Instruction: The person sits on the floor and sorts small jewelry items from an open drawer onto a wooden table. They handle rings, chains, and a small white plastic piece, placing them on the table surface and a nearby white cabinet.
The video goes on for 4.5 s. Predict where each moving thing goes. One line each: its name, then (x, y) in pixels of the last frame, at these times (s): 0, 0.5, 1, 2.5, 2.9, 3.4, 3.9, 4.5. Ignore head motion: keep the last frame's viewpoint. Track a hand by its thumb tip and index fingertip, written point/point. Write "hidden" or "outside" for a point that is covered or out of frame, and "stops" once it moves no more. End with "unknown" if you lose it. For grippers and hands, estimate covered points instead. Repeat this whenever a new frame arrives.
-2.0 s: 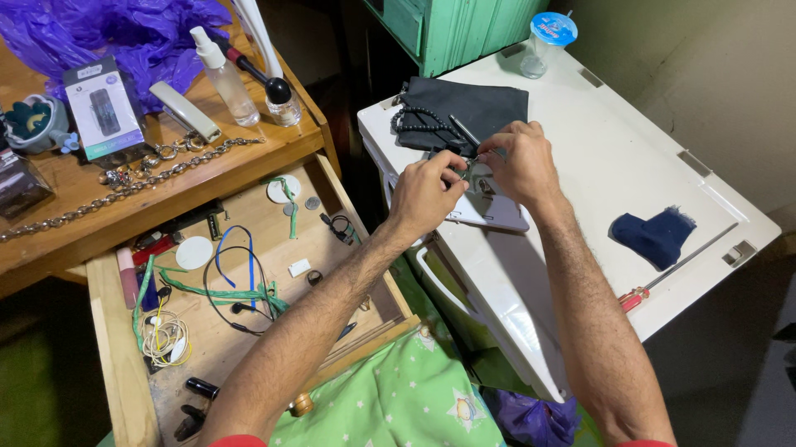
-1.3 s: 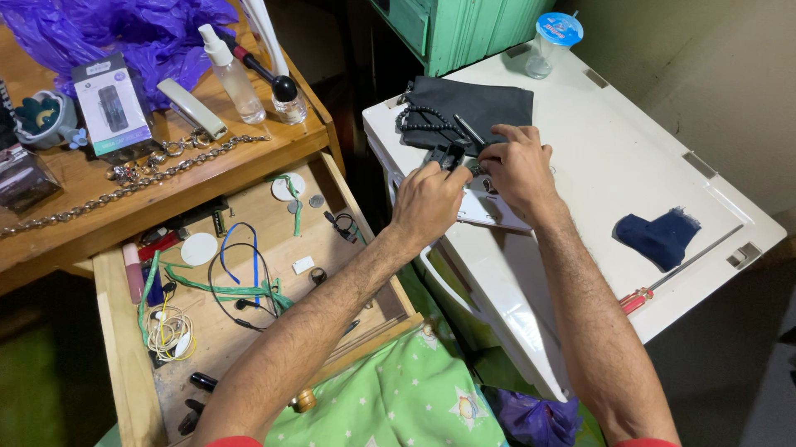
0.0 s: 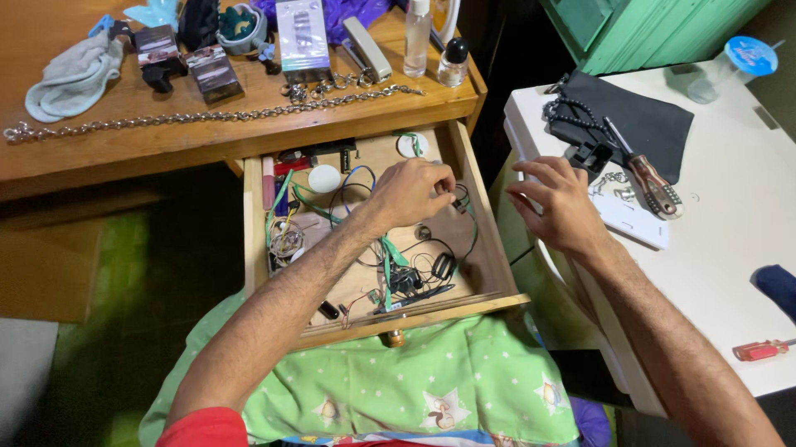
small folded white paper: (409, 221) (409, 221) (409, 221) (336, 181) (319, 168) (326, 168) (321, 173) (316, 171)
left hand: (448, 197)/(445, 190) (382, 244)/(389, 230) (380, 229)/(377, 224) (323, 182)/(324, 178) (309, 175)/(307, 168) (317, 181)/(313, 173) (300, 171)/(306, 174) (294, 169)/(298, 169)
right hand: (515, 203)/(511, 192) (442, 238)/(434, 224) (414, 219)/(415, 216) (331, 182)/(331, 172) (323, 168)/(326, 160) (328, 168)/(327, 161) (326, 170)/(324, 161) (321, 185)/(320, 163)

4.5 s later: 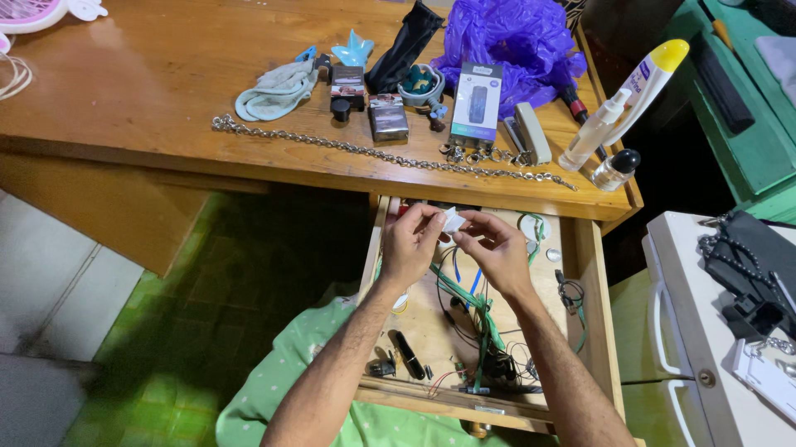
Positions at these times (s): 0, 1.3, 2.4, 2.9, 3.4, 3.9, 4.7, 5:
left hand: (442, 218)/(443, 218) (453, 225)/(443, 212) (452, 225)/(449, 233) (463, 241)/(455, 216) (461, 239)/(453, 212) (458, 236)/(451, 210) stops
right hand: (457, 237)/(460, 215) (479, 223)/(480, 219) (482, 223)/(485, 219) (486, 220)/(485, 214) (492, 216)/(485, 214) (472, 228)/(470, 216) (469, 229)/(463, 214) (468, 230)/(464, 220)

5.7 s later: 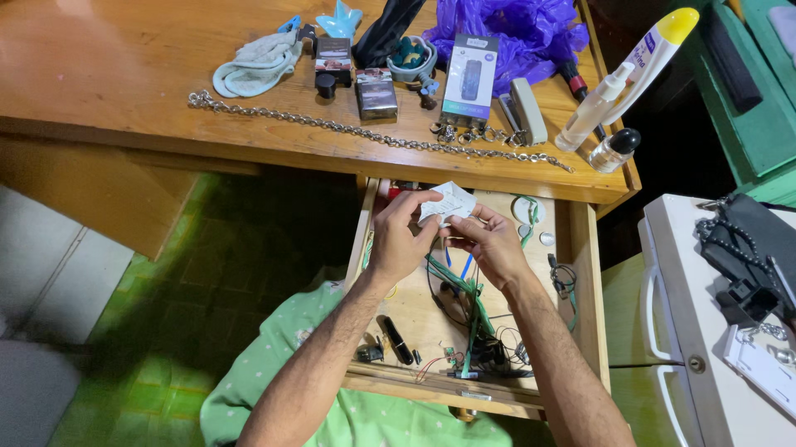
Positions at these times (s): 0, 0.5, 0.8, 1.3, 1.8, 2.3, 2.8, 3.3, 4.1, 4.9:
right hand: (459, 219)/(453, 210) (461, 218)/(460, 207) (463, 217)/(467, 206) (463, 217)/(468, 207) (467, 211)/(461, 212) (458, 220)/(459, 220) (456, 222)/(457, 221) (459, 218)/(455, 220) (466, 212)/(461, 224) (467, 212)/(461, 217)

